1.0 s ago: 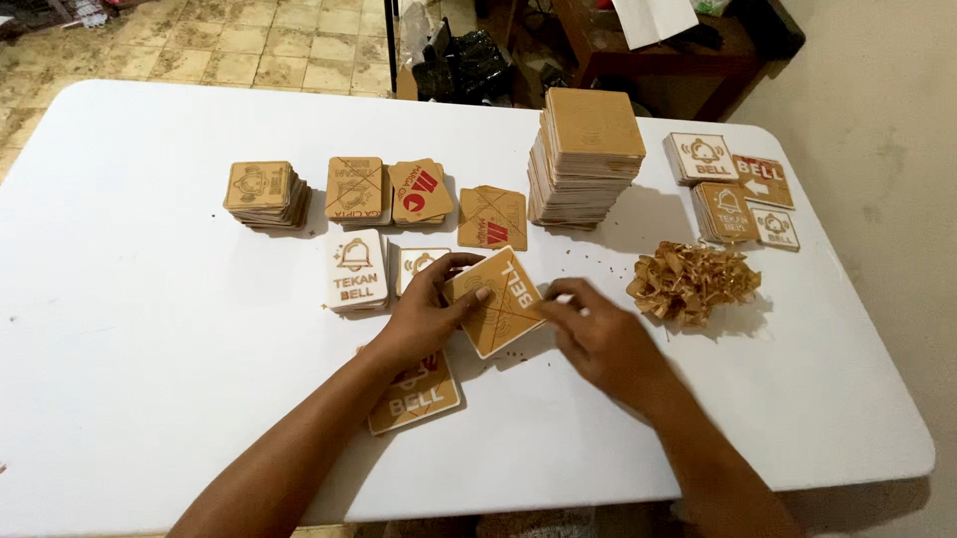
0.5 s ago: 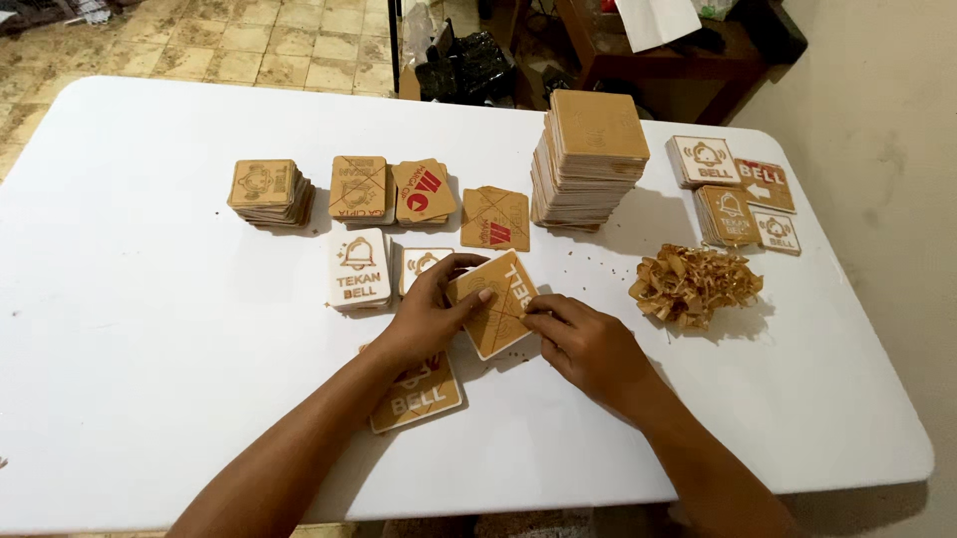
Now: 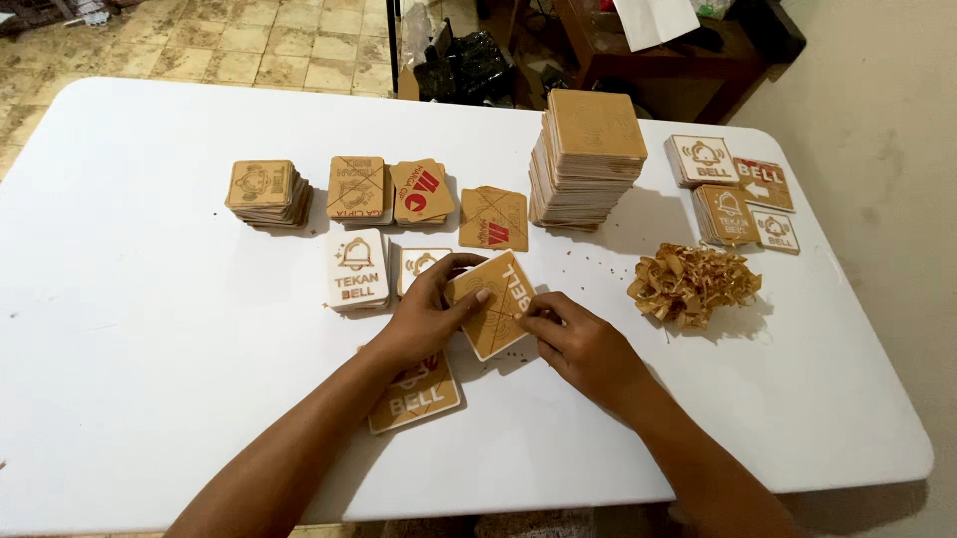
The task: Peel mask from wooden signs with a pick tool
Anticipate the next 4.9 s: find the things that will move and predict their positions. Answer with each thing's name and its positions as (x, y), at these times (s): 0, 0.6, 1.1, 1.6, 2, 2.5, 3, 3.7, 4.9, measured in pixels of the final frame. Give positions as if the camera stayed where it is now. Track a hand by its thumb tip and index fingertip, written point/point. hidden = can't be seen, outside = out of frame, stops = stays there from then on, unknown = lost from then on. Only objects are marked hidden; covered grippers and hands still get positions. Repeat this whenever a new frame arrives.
square BELL sign with brown paper mask: (496, 305) (499, 312) (505, 321) (511, 320) (514, 314) (512, 312) (511, 315) (504, 331) (504, 337)
thin metal pick tool: (522, 314) (516, 317) (519, 315) (525, 308) (557, 284) (739, 286) (742, 277) (513, 315) (509, 322)
left hand: (488, 294)/(490, 265) (490, 300)/(492, 269) (479, 287)/(503, 277) (485, 290)/(507, 273) (476, 285)/(499, 269) (478, 280)/(496, 272) (478, 279)/(497, 274) (485, 293)/(511, 287) (486, 294)/(511, 291)
right hand: (541, 335)/(524, 329) (540, 339)/(517, 329) (533, 336)/(512, 328) (550, 323)/(524, 312) (586, 304)/(562, 283) (738, 293)/(728, 270) (733, 267)/(733, 248) (527, 335)/(511, 321) (523, 340)/(501, 325)

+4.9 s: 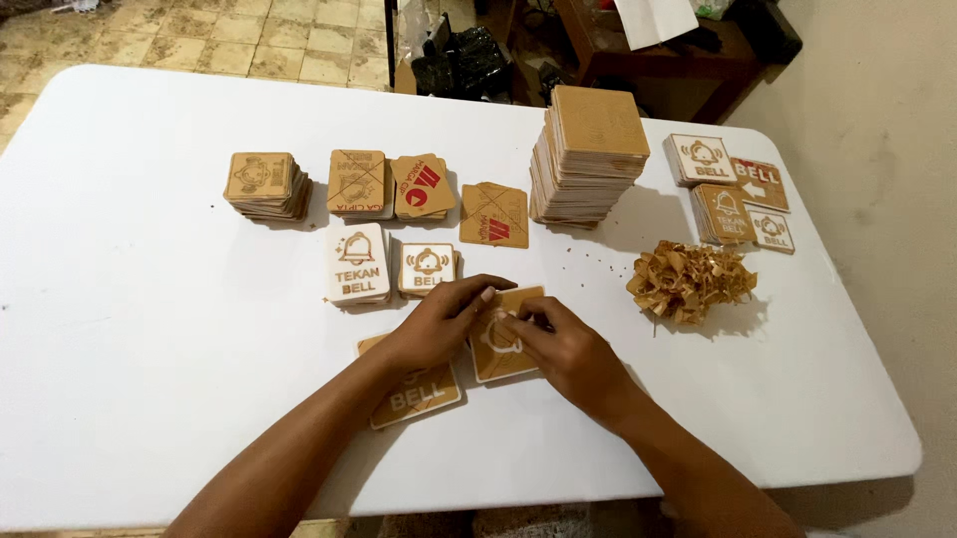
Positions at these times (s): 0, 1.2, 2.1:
thin metal pick tool: (511, 318) (736, 271) (515, 305)
right hand: (525, 336)/(503, 321) (732, 267)/(728, 237) (527, 324)/(514, 312)

